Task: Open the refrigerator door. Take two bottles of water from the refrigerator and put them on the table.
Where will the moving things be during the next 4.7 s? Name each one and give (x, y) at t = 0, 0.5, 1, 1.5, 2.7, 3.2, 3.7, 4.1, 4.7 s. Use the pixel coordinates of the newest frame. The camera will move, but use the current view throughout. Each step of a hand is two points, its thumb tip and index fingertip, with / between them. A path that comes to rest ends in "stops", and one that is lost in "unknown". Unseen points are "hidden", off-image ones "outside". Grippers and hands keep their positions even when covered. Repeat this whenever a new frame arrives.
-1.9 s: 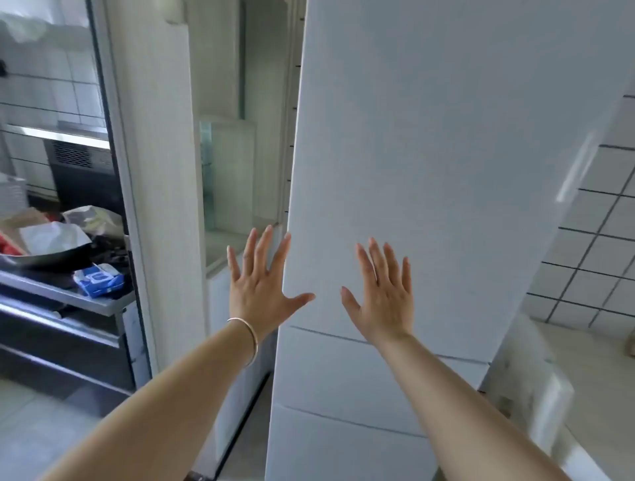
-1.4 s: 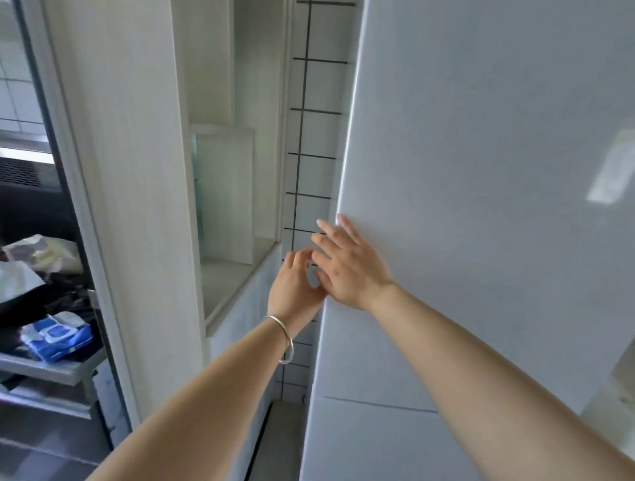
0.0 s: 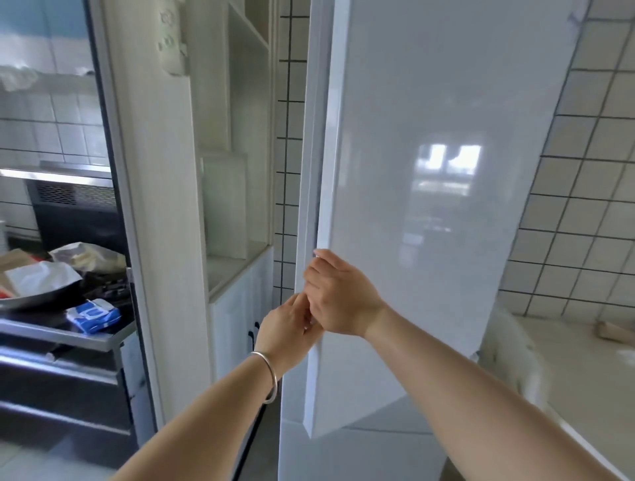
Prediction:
white refrigerator door: (432, 198) (523, 252) outside outside (470, 262) stops
red-label water bottle with white cap: hidden (336, 215) (336, 215) (336, 215) (336, 215) (336, 215) (336, 215) (337, 216) (350, 205)
red-label water bottle with white cap: hidden (357, 217) (357, 217) (357, 217) (357, 217) (357, 217) (357, 217) (358, 218) (376, 208)
left hand: (320, 310)/(312, 312) (557, 448)/(549, 432) outside outside outside (373, 253)/(368, 238) (353, 222)/(332, 212) (347, 218)/(337, 218) (367, 210)/(351, 207)
right hand: (314, 288)/(318, 290) (588, 428)/(605, 393) outside outside outside (399, 248)/(404, 241) (355, 225)/(371, 218) (347, 222)/(360, 216) (362, 212)/(375, 202)

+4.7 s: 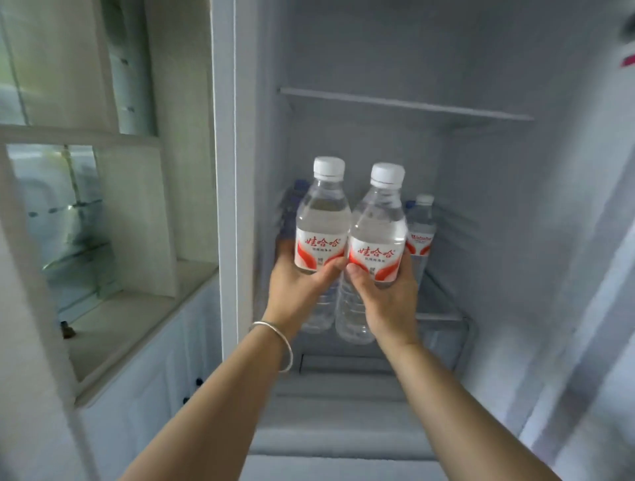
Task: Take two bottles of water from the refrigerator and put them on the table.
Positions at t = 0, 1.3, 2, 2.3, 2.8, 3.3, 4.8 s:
red-label water bottle with white cap: (320, 246) hidden hidden outside outside (600, 366) (611, 369)
red-label water bottle with white cap: (373, 255) hidden hidden outside outside (630, 365) (629, 372)

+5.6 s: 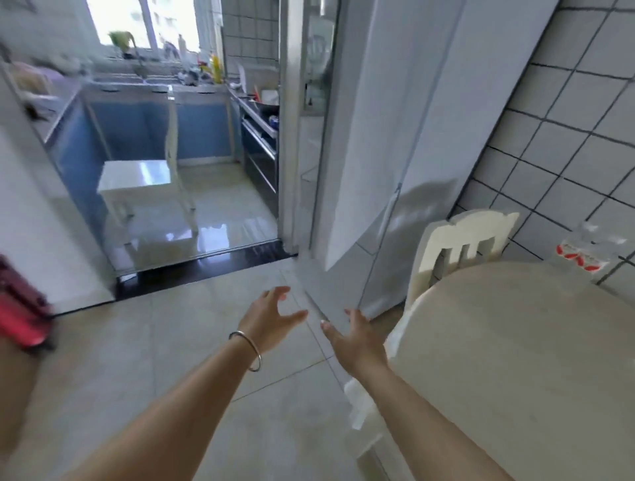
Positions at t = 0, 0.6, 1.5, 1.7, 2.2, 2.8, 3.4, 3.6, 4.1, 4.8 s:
blue Ganten water bottle: hidden (381, 77) (381, 77) (381, 77) (381, 77) (387, 73) (384, 62) (367, 52) (319, 79) (198, 195)
blue Ganten water bottle: hidden (396, 81) (396, 81) (396, 81) (396, 81) (400, 77) (397, 66) (384, 59) (318, 82) (135, 207)
left hand: (306, 311)/(289, 287) (144, 207)/(140, 196) (278, 106)/(278, 101) (308, 100)/(310, 96) (366, 81)/(368, 81) (391, 75)/(384, 66) (390, 59)/(385, 63) (372, 49)/(368, 49) (319, 75)/(327, 73) (171, 178)/(213, 185)
right hand: (322, 318)/(344, 307) (167, 199)/(197, 195) (288, 102)/(304, 106) (319, 99)/(335, 103) (368, 91)/(385, 88) (385, 74)/(404, 81) (386, 73)/(398, 62) (371, 59)/(391, 54) (314, 78)/(324, 78) (150, 188)/(150, 221)

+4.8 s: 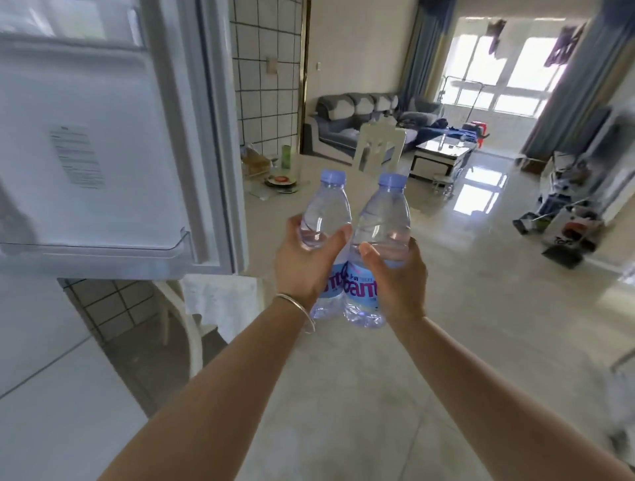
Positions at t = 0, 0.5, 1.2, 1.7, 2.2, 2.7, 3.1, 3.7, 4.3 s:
blue Ganten water bottle: (324, 243) (365, 192) (294, 153) (225, 161) (190, 168) (180, 173) (181, 173) (186, 175) (186, 175)
blue Ganten water bottle: (378, 250) (400, 195) (316, 152) (243, 156) (205, 164) (196, 170) stops
left hand: (348, 226)/(322, 220) (376, 178)/(361, 181) (301, 143)/(283, 148) (230, 156)/(216, 158) (198, 167)/(184, 167) (189, 170)/(173, 173) (191, 171)/(175, 174) (212, 162)/(195, 161) (288, 194)/(274, 200)
right hand: (360, 245)/(379, 236) (394, 185)/(397, 190) (309, 150)/(313, 150) (237, 157)/(243, 154) (201, 168)/(205, 161) (192, 173)/(197, 168) (195, 174)/(196, 167) (225, 160)/(226, 157) (293, 196)/(276, 191)

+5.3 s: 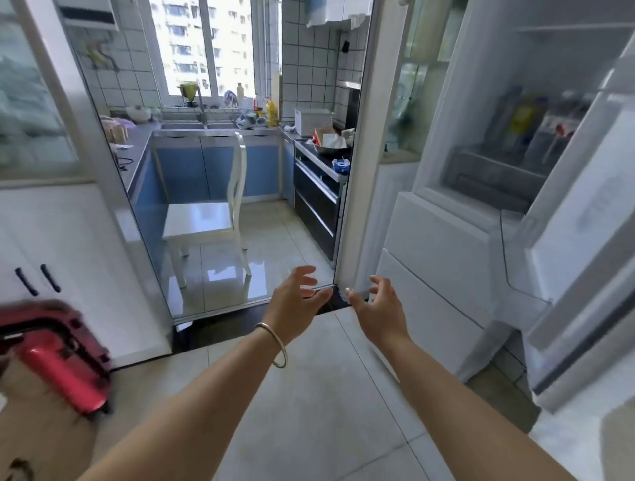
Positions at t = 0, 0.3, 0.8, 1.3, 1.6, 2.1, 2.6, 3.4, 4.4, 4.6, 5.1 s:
red-label water bottle with white cap: (549, 131) (549, 131) (549, 131) (549, 131) (549, 131) (550, 128) (552, 130) (477, 145) (352, 332) (415, 436) outside
red-label water bottle with white cap: (568, 134) (568, 134) (568, 134) (568, 134) (568, 134) (573, 134) (575, 136) (480, 147) (267, 392) outside outside
left hand: (330, 285)/(315, 266) (326, 216)/(316, 205) (372, 180)/(369, 173) (435, 157)/(438, 153) (483, 147)/(485, 142) (550, 126)/(546, 116) (563, 123)/(556, 117) (477, 132)/(481, 134) (331, 316)/(364, 327) (399, 431)/(436, 443) outside
right hand: (348, 285)/(371, 273) (339, 216)/(355, 212) (390, 184)/(403, 183) (443, 164)/(456, 163) (503, 156)/(523, 152) (561, 133)/(595, 133) (559, 137)/(581, 132) (473, 142)/(489, 144) (299, 365)/(260, 412) outside unknown

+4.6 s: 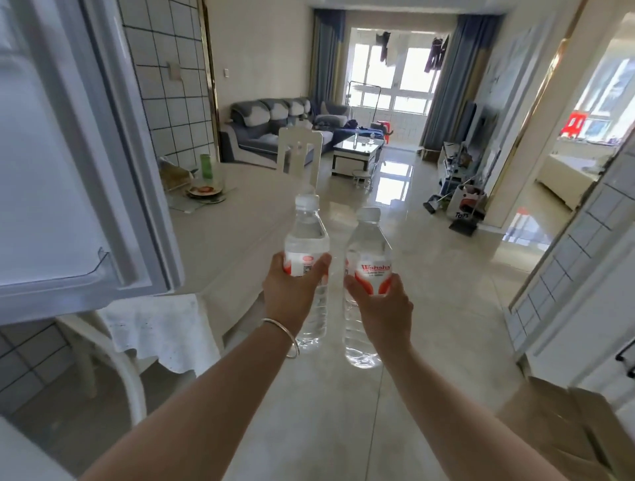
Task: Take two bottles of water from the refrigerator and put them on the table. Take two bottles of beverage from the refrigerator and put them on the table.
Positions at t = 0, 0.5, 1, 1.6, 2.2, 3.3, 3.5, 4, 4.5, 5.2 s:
red-label water bottle with white cap: (306, 270) (267, 199) (211, 179) (119, 191) (47, 211) (43, 213) (43, 213) (43, 213) (43, 213) hidden
red-label water bottle with white cap: (367, 287) (310, 203) (239, 171) (147, 177) (73, 199) (63, 206) (63, 206) (63, 206) (63, 206) hidden
left hand: (325, 254)/(307, 256) (277, 186)/(264, 190) (217, 167)/(206, 173) (130, 181)/(106, 187) (60, 203)/(30, 210) (71, 200)/(32, 199) (100, 196)/(66, 192) (193, 206)/(175, 205) (255, 285)/(244, 289) outside
right hand: (347, 275)/(374, 284) (298, 196)/(314, 202) (228, 169)/(240, 173) (137, 181)/(145, 176) (63, 206)/(72, 196) (92, 189)/(92, 183) (118, 182)/(112, 177) (193, 191)/(175, 187) (255, 264)/(230, 262) outside

